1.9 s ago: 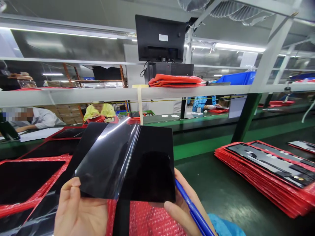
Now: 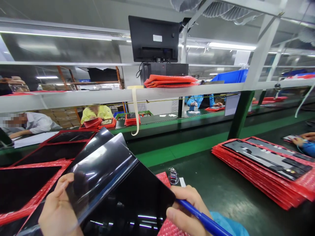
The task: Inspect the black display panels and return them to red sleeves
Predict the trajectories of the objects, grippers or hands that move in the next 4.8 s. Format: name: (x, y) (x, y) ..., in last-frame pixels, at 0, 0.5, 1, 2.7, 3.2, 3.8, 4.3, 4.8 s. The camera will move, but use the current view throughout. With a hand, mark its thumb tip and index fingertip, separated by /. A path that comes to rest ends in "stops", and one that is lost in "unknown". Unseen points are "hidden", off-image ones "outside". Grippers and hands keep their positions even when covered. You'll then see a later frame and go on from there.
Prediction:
black display panel with clear film: (116, 193) (119, 195) (122, 196) (151, 195) (157, 192) (156, 193) (158, 195) (159, 198)
blue pen: (203, 219) (195, 217) (189, 216) (194, 180) (191, 176) (192, 177) (198, 167) (202, 168)

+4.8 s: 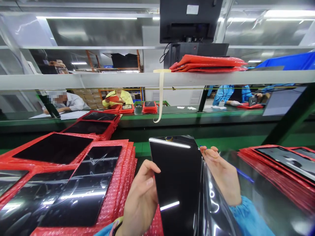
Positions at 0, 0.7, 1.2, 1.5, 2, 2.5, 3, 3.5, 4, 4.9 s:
black display panel with clear film: (180, 187) (178, 189) (182, 189) (175, 200) (169, 208) (170, 209) (172, 212) (126, 205) (86, 191) (86, 191)
blue pen: (236, 170) (224, 163) (225, 174) (218, 181) (198, 181) (201, 214) (197, 221) (204, 213) (210, 223) (209, 228)
red bubble-wrap sleeve: (156, 224) (156, 224) (156, 224) (156, 224) (156, 224) (182, 214) (176, 218) (123, 217) (89, 196) (89, 196)
left hand: (154, 177)/(157, 174) (151, 170)/(154, 153) (166, 178)/(154, 155) unknown
right hand: (211, 156)/(217, 151) (204, 152)/(208, 149) (203, 155)/(216, 148) (204, 171)/(204, 166) (197, 180)/(188, 165) (193, 200)/(185, 190) (188, 212)/(183, 200) (191, 209)/(188, 200) (196, 211)/(192, 226) (185, 221)/(196, 232)

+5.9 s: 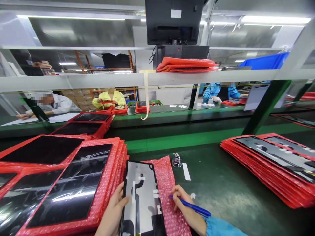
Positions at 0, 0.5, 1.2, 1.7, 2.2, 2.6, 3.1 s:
black display panel with clear film: (142, 202) (151, 179) (148, 150) (148, 144) (148, 145) (147, 148) (141, 149)
blue pen: (192, 206) (213, 200) (199, 179) (196, 167) (205, 164) (191, 166) (187, 163)
left hand: (131, 190)/(128, 181) (128, 171)/(121, 159) (128, 148)/(120, 138) (130, 147)/(119, 135) (129, 146)/(121, 136) (132, 149)/(120, 136) (137, 148)/(128, 139)
right hand: (173, 192)/(172, 195) (183, 183)/(173, 174) (166, 172)/(164, 160) (165, 148)/(168, 159) (171, 148)/(172, 164) (167, 147)/(176, 160) (169, 141)/(169, 141)

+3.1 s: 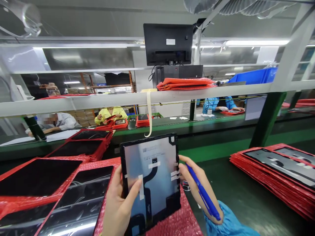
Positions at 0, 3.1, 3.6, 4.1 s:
black display panel with clear film: (152, 182) (133, 185) (144, 192) (141, 187)
blue pen: (202, 191) (224, 212) (205, 222) (192, 208)
right hand: (178, 163)/(177, 163) (181, 196)/(181, 203) (169, 220)/(166, 197) (167, 224)/(178, 178)

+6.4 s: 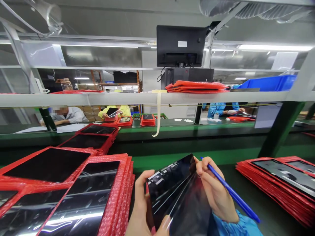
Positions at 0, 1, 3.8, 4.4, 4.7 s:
black display panel with clear film: (177, 200) (173, 208) outside (69, 213) (71, 219)
blue pen: hidden (208, 174) outside outside outside
red bubble-wrap sleeve: (151, 220) (151, 220) outside (77, 214) (78, 220)
left hand: (172, 210)/(153, 171) (147, 168)/(149, 158) (123, 218)/(125, 196) (71, 181)/(77, 176) (66, 193)/(72, 185)
right hand: (200, 170)/(206, 169) (197, 166)/(205, 164) (189, 217)/(185, 208) (180, 212)/(167, 201) (142, 211)/(136, 208)

